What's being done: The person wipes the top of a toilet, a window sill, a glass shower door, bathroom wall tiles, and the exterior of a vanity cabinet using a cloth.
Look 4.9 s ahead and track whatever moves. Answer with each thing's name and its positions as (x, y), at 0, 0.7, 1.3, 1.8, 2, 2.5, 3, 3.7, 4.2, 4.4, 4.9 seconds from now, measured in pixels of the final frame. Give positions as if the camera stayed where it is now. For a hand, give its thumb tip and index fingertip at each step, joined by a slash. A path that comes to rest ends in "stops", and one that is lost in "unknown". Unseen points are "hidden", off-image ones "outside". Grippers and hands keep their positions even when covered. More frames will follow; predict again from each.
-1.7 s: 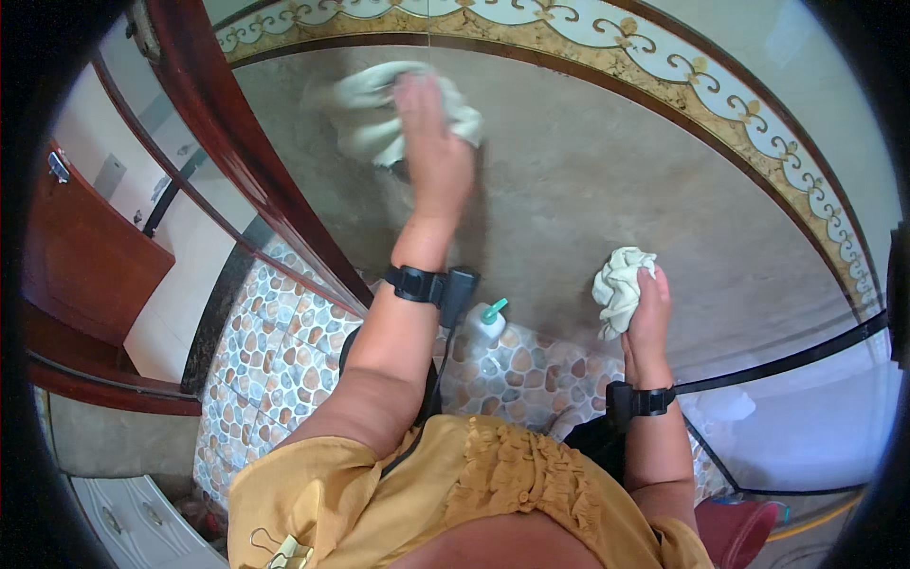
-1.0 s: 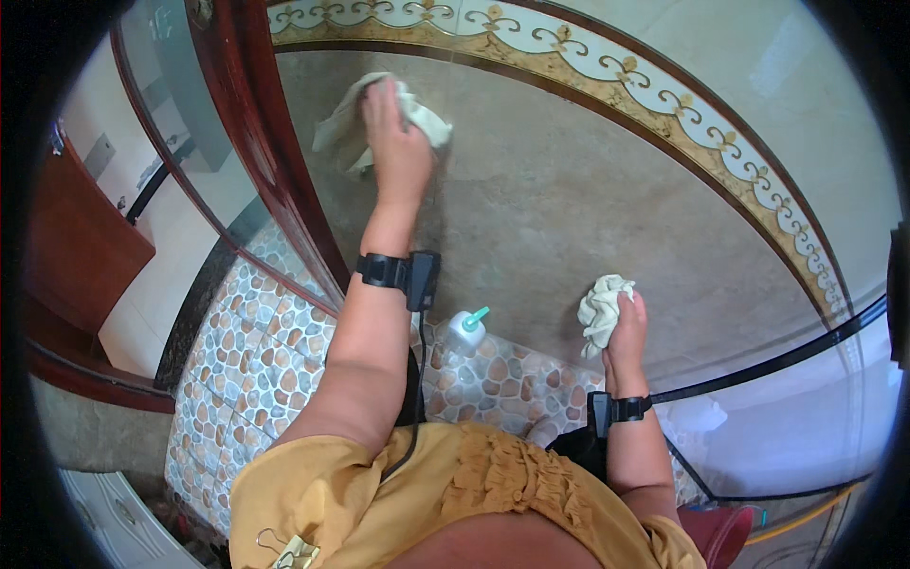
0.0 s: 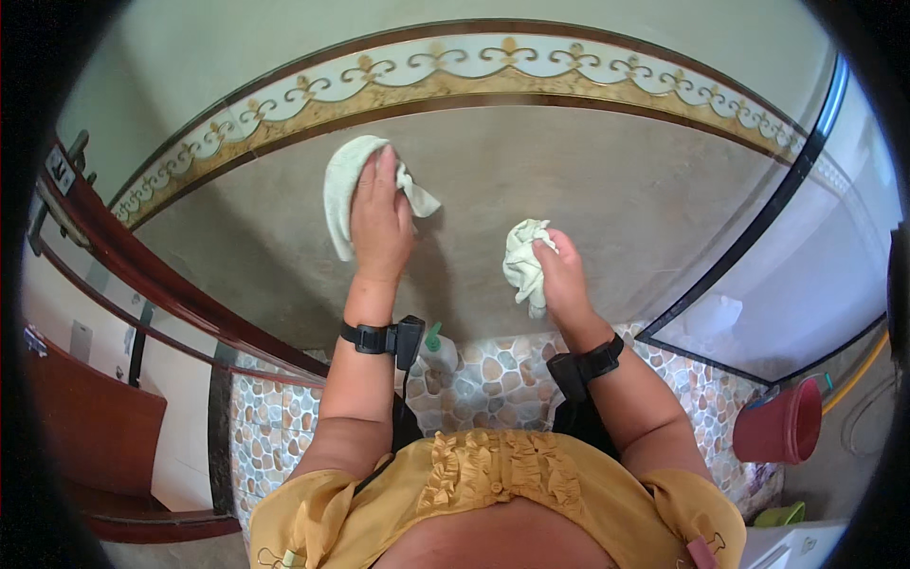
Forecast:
pale green cleaning cloth: (367, 188) (330, 169) (452, 232) (292, 153) (342, 108) (613, 100) (329, 94) (200, 191) (459, 99) (457, 107) (467, 109)
crumpled pale green cleaning cloth: (526, 262) (531, 256) (536, 252) (546, 254) (545, 254) (510, 273) (521, 265) (520, 247) (609, 54) (568, 58) (773, 122)
left hand: (397, 191)/(390, 147) (365, 162)/(383, 129) (483, 256)/(491, 242) (336, 162)/(334, 110) (392, 129)/(386, 55) (663, 121)/(678, 113) (379, 98)/(372, 34) (210, 172)/(195, 169) (523, 93)/(533, 54) (517, 93)/(517, 62) (517, 92)/(518, 71)
right hand: (537, 238)/(528, 230) (542, 231)/(534, 224) (551, 225)/(541, 220) (564, 229)/(554, 219) (561, 230)/(552, 221) (522, 229)/(516, 223) (533, 236)/(523, 229) (533, 226)/(526, 218) (553, 84)/(572, 39) (541, 92)/(539, 55) (772, 119)/(780, 105)

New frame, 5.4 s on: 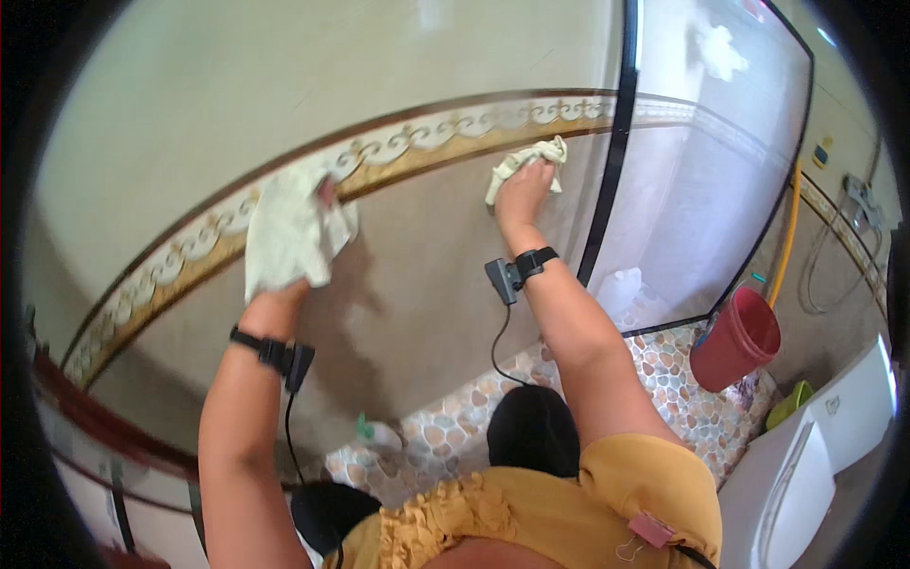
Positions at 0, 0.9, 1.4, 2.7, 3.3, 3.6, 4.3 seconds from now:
pale green cleaning cloth: (294, 228) (315, 462) (313, 469) (262, 512) (245, 556) outside outside
crumpled pale green cleaning cloth: (526, 165) (340, 451) (309, 461) (281, 510) (260, 531) (249, 519) outside
left hand: (329, 190)/(328, 177) (298, 437)/(307, 426) (286, 438)/(295, 434) (239, 506)/(247, 495) (215, 548)/(223, 535) outside outside
right hand: (524, 165)/(536, 152) (318, 440)/(311, 439) (290, 461)/(290, 455) (251, 510)/(254, 516) (229, 528)/(231, 540) (215, 515)/(221, 527) outside

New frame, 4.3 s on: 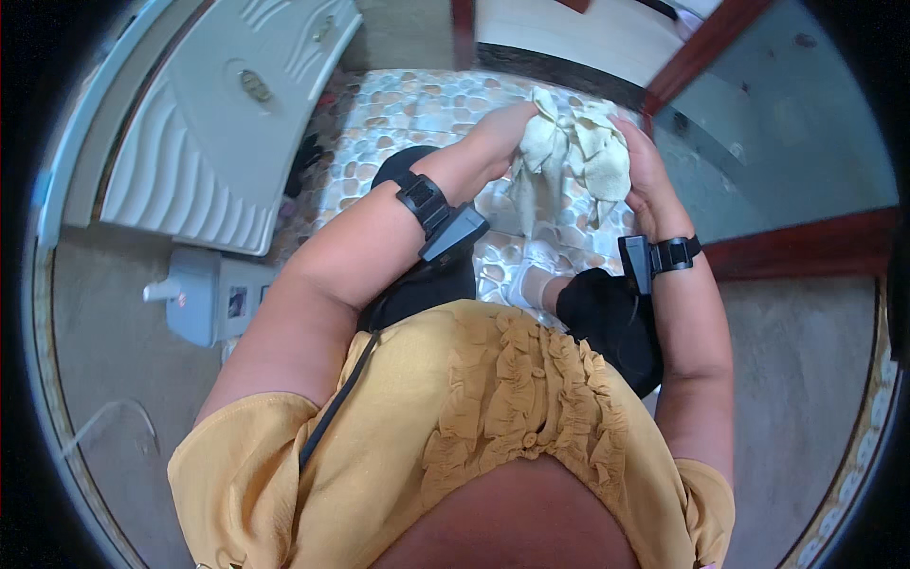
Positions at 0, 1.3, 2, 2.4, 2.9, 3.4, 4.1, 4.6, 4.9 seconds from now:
pale green cleaning cloth: (540, 154) (411, 177) (347, 178) (287, 173) (228, 233) (283, 216) (280, 245) (261, 250) (241, 267)
crumpled pale green cleaning cloth: (601, 159) (557, 139) (484, 79) (457, 61) (406, 98) (326, 135) (263, 167) (211, 198) (217, 184)
left hand: (547, 108)/(565, 115) (401, 149)/(418, 158) (320, 153)/(343, 154) (231, 139)/(254, 123) (180, 210)/(199, 193) (251, 183)/(270, 174) (254, 200)/(274, 199) (247, 227)/(261, 229) (213, 244)/(228, 241)
right hand: (612, 118)/(595, 117) (571, 104)/(550, 106) (482, 44)/(466, 50) (455, 11)/(428, 23) (390, 57)/(372, 73) (304, 105)/(300, 119) (238, 143)/(238, 150) (192, 198)/(192, 181) (200, 177)/(207, 162)

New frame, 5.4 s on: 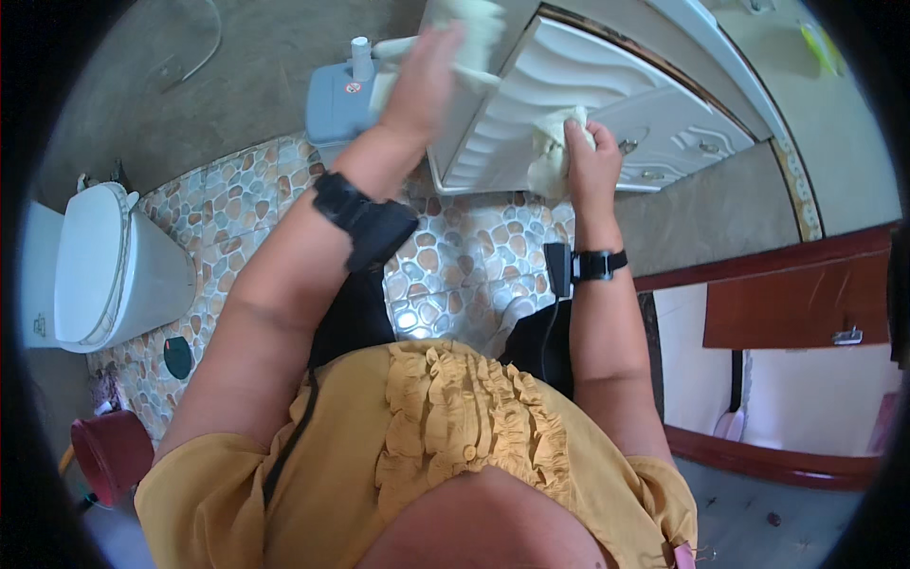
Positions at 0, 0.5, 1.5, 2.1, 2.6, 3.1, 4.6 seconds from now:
pale green cleaning cloth: (458, 51) (453, 124) (431, 153) (439, 166) (441, 173) (435, 154) outside
crumpled pale green cleaning cloth: (555, 149) (555, 155) (542, 162) (540, 164) (532, 163) (532, 164) (555, 182)
left hand: (455, 46)/(462, 27) (466, 124)/(461, 103) (442, 142)/(444, 138) (451, 154)/(441, 149) (453, 151)/(438, 150) (443, 123)/(438, 127) outside
right hand: (570, 124)/(575, 126) (562, 129)/(565, 129) (549, 133)/(552, 134) (546, 135)/(549, 136) (537, 134)/(541, 134) (539, 135)/(543, 136) (563, 169)/(563, 167)

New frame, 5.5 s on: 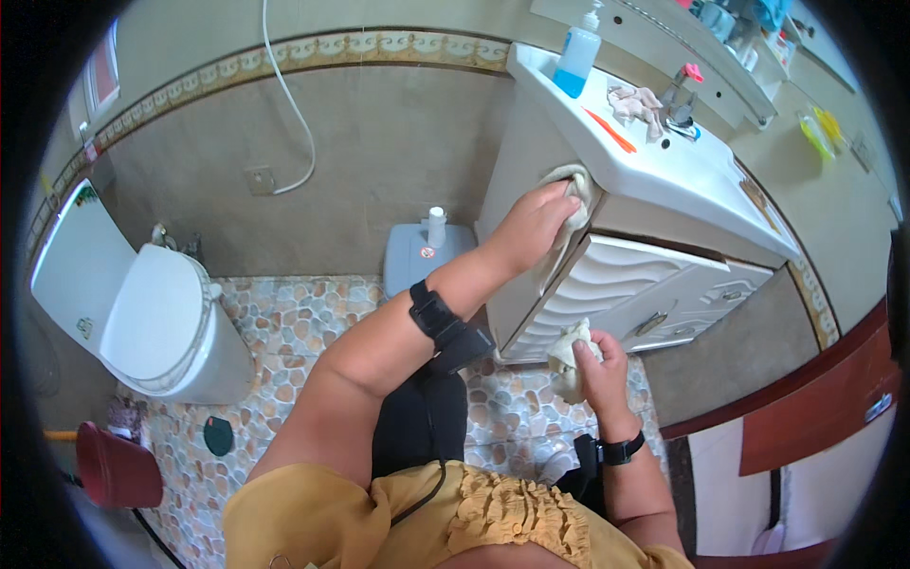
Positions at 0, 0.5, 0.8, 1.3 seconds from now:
pale green cleaning cloth: (572, 202) (407, 61) (354, 34) (395, 39)
crumpled pale green cleaning cloth: (570, 360) (604, 328) (599, 326) (605, 320)
left hand: (569, 200)/(582, 207) (416, 57)/(419, 61) (386, 25)/(383, 28) (405, 43)/(398, 39)
right hand: (578, 344)/(580, 338) (617, 321)/(621, 314) (607, 324)/(611, 318) (607, 323)/(616, 313)

